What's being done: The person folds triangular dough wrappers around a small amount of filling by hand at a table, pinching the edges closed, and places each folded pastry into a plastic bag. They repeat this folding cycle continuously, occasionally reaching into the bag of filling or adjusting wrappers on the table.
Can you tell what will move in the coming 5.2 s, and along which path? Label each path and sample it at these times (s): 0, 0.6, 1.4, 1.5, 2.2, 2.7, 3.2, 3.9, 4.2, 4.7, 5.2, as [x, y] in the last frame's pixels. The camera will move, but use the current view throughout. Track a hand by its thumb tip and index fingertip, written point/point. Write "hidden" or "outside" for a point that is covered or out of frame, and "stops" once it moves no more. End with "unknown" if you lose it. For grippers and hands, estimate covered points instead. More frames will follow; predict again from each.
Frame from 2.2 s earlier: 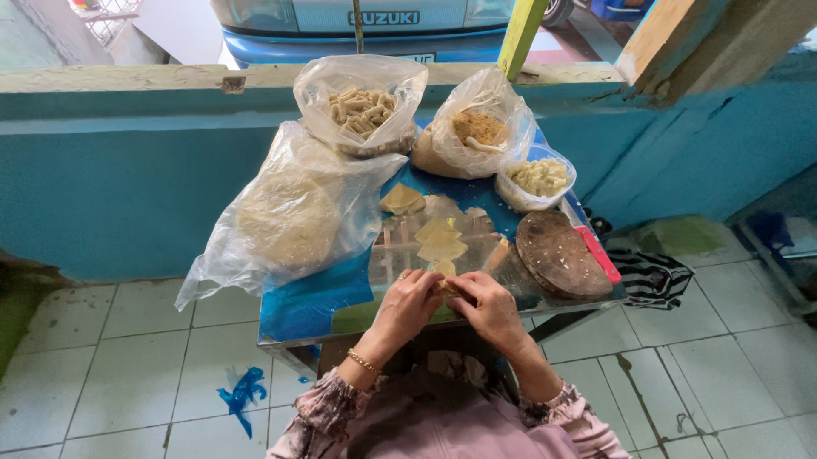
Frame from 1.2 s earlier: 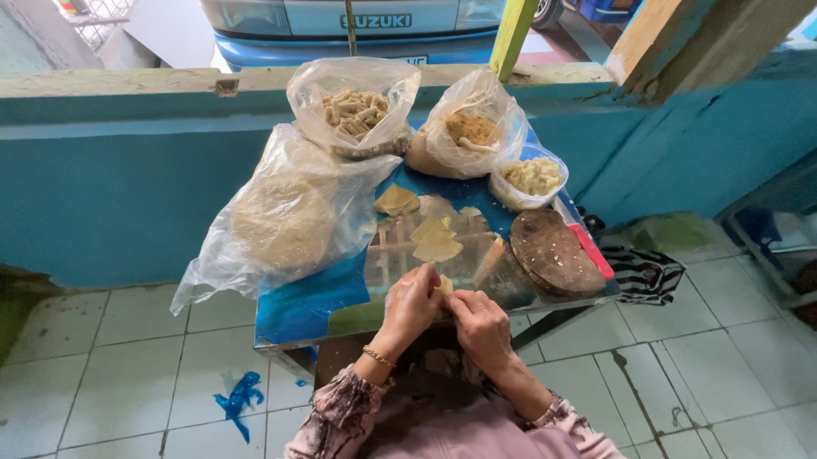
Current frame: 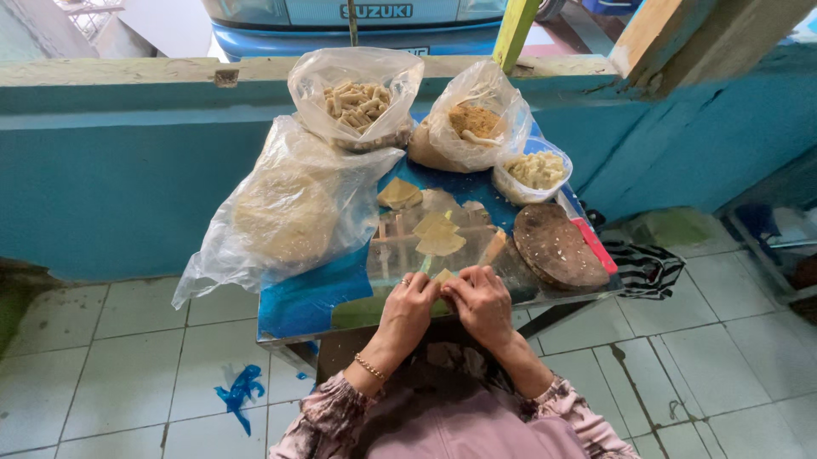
white plastic spoon: [479, 139] [479, 139] [479, 139] [479, 139] [488, 135] [493, 132] [468, 194] [454, 227] [452, 227] [462, 217] [481, 127]
triangular dough wrapper: [444, 279] [445, 276] [438, 254] [432, 200] hidden hidden hidden hidden hidden hidden hidden
left hand: [429, 296]/[434, 291] [440, 288]/[440, 286] [418, 264]/[424, 257] [420, 264]/[425, 259] [425, 274]/[427, 270] [420, 256]/[416, 253] [414, 240]/[416, 233] [426, 255]/[436, 240] [422, 255]/[426, 243] [429, 254]/[434, 235] [417, 252]/[410, 249]
right hand: [446, 292]/[447, 285] [446, 288]/[447, 280] [446, 257]/[445, 244] [441, 209]/[442, 200] [482, 140]/[489, 137] [505, 122]/[505, 126] [488, 192]/[487, 192] [471, 224]/[468, 223] [475, 225]/[468, 222] [480, 210]/[480, 208] [483, 141]/[486, 131]

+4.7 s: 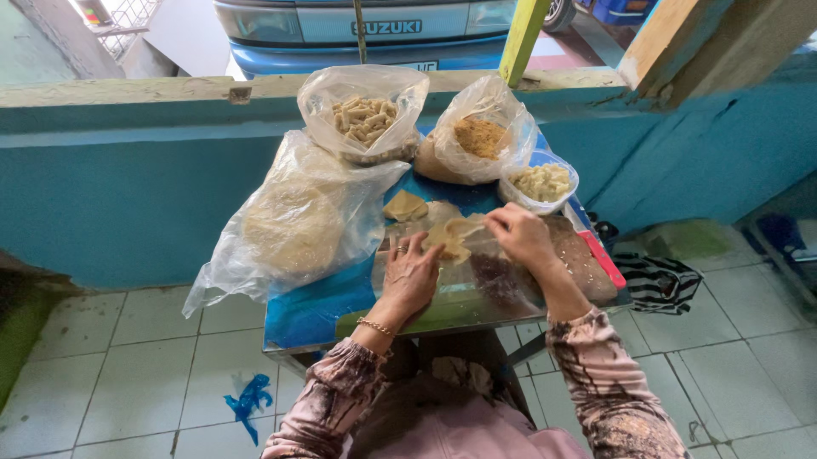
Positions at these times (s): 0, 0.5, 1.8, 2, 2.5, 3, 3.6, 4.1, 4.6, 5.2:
white plastic spoon: [468, 228] [488, 139] stops
triangular dough wrapper: [453, 254] [453, 254] [444, 256] [442, 252] [441, 247] [441, 258] [440, 268] [447, 281] stops
left hand: [436, 265]/[441, 246] [424, 263]/[417, 260] [438, 260]/[437, 258] [434, 259]/[434, 254] [438, 252]/[435, 251] [435, 258]/[432, 258] [436, 270]/[436, 271] [443, 292]/[444, 287] [441, 284]/[440, 282] [446, 283]/[441, 285]
right hand: [488, 222]/[488, 219] [490, 153]/[493, 143] [453, 265]/[448, 251] [444, 263]/[446, 254] [448, 258]/[447, 250] [450, 270]/[445, 259] [446, 270]/[445, 264] [453, 285]/[452, 279] [452, 291]/[447, 280] [453, 283]/[454, 275]

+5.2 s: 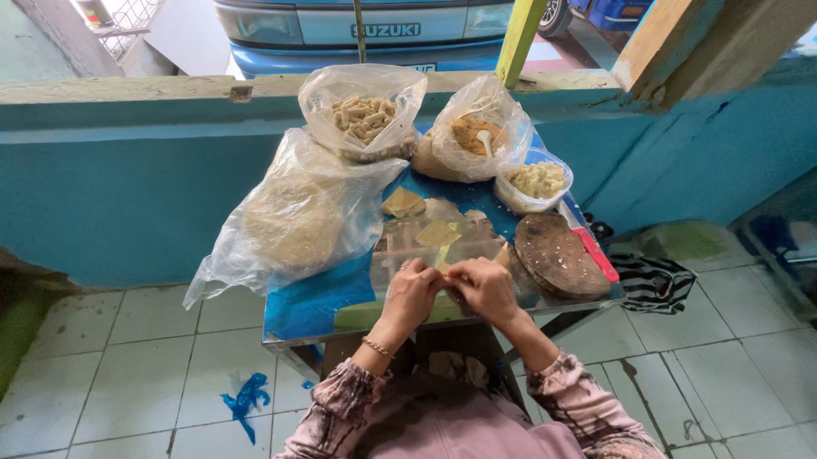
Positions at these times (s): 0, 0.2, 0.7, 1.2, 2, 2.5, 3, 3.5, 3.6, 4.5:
left hand: [443, 281]/[438, 282] [438, 277]/[438, 279] [439, 277]/[438, 279] [446, 276]/[441, 276] [445, 278]/[442, 277] [445, 278]/[442, 274] [444, 274]/[441, 273] [434, 261]/[437, 254] [422, 255]/[428, 244] [425, 238]/[422, 234]
right hand: [450, 281]/[451, 272] [449, 289]/[448, 277] [451, 285]/[454, 276] [494, 229]/[496, 217] [532, 210]/[538, 201] [464, 273]/[439, 265] [450, 284]/[452, 271] [450, 287]/[449, 265] [444, 286]/[445, 259] [462, 234]/[468, 230]

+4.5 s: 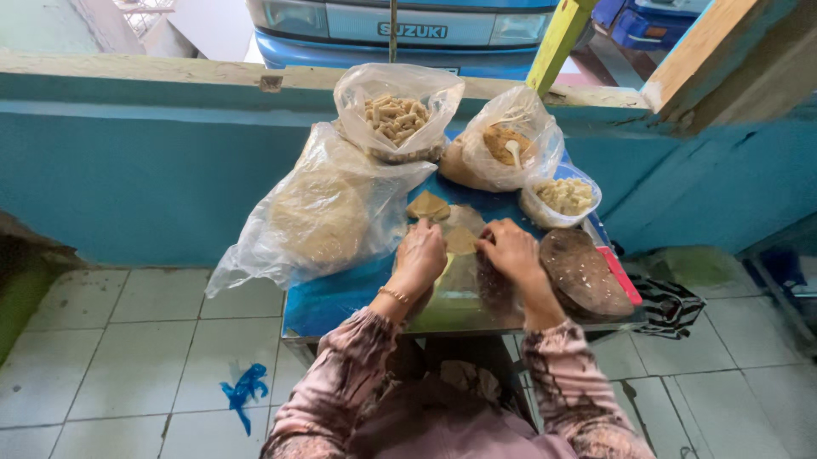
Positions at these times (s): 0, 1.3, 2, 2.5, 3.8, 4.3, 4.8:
triangular dough wrapper: [461, 240] [453, 288] stops
left hand: [440, 243]/[436, 238] [430, 278]/[427, 273] [431, 291]/[426, 286] [429, 291]/[427, 289] stops
right hand: [477, 242]/[483, 238] [542, 223]/[547, 209] [541, 222]/[535, 212] [467, 289]/[455, 267] [517, 151]/[524, 150] [525, 129]/[525, 133] [528, 148]/[528, 149]

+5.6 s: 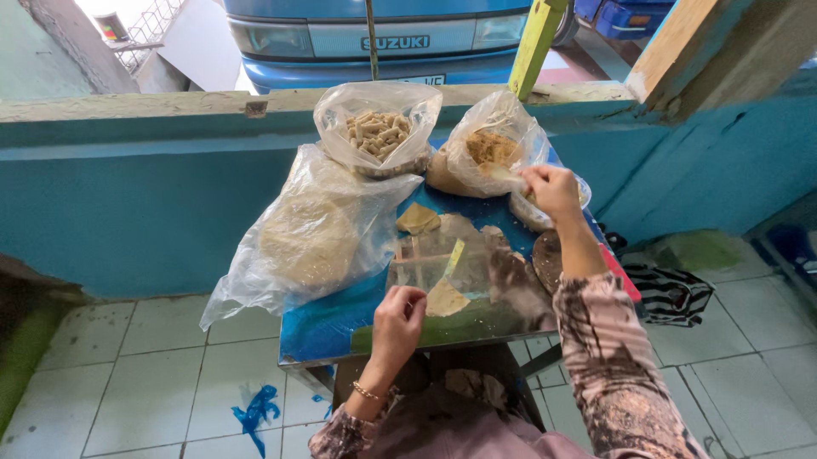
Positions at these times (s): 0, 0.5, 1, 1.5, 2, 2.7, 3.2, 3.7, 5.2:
white plastic spoon: [506, 175] [458, 288] [452, 293] [460, 292] [508, 150] [481, 250] [457, 289] [467, 276] [500, 162]
left hand: [424, 300]/[421, 296] [434, 303]/[442, 292] [418, 302]/[425, 294] [426, 311]/[437, 297] [424, 305]/[417, 304] [423, 304]/[424, 293] [432, 314]/[442, 297] [428, 310]/[430, 300] [438, 304]/[431, 295]
right hand: [526, 172]/[522, 174] [481, 293]/[473, 283] [486, 310]/[470, 292] [495, 310]/[479, 290] [522, 141]/[522, 141] [508, 244]/[502, 242] [479, 305]/[474, 284] [494, 271]/[489, 264] [462, 298]/[469, 292]

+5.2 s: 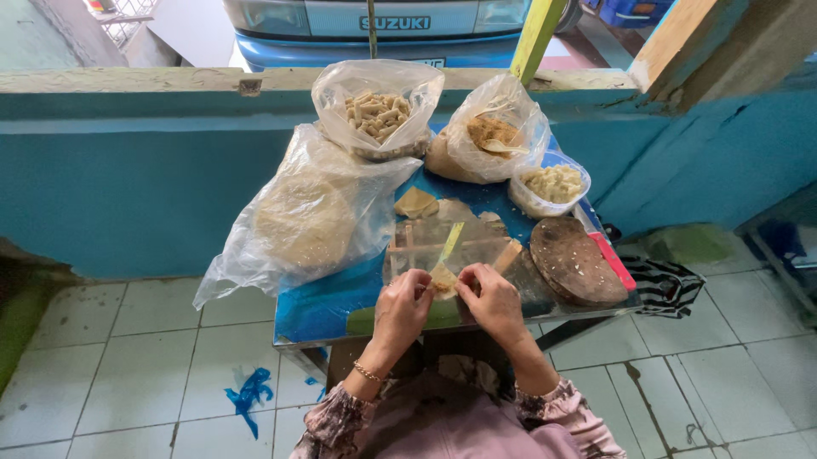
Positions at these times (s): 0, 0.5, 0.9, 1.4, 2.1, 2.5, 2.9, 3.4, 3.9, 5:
triangular dough wrapper: [443, 282] [439, 280] [440, 275] [437, 273] [444, 280] [445, 279] [444, 267] [410, 115] hidden hidden
triangular dough wrapper: [415, 203] [415, 203] [415, 203] [415, 203] [415, 203] [415, 203] [415, 203] [415, 203] [417, 198] [453, 176]
left hand: [433, 290]/[427, 281] [434, 296]/[431, 294] [432, 279]/[432, 281] [434, 287]/[429, 284] [440, 281]/[434, 279] [442, 281]/[438, 284] [418, 254]/[418, 257] [428, 263]/[428, 262] [427, 248]/[427, 248] [415, 228]/[417, 217]
right hand: [458, 285]/[464, 279] [447, 301]/[446, 284] [441, 286]/[444, 279] [443, 285]/[442, 278] [447, 295]/[450, 289] [456, 298]/[455, 282] [448, 272]/[443, 257] [417, 123]/[416, 122] [420, 190]/[419, 187] [458, 169]/[458, 164]

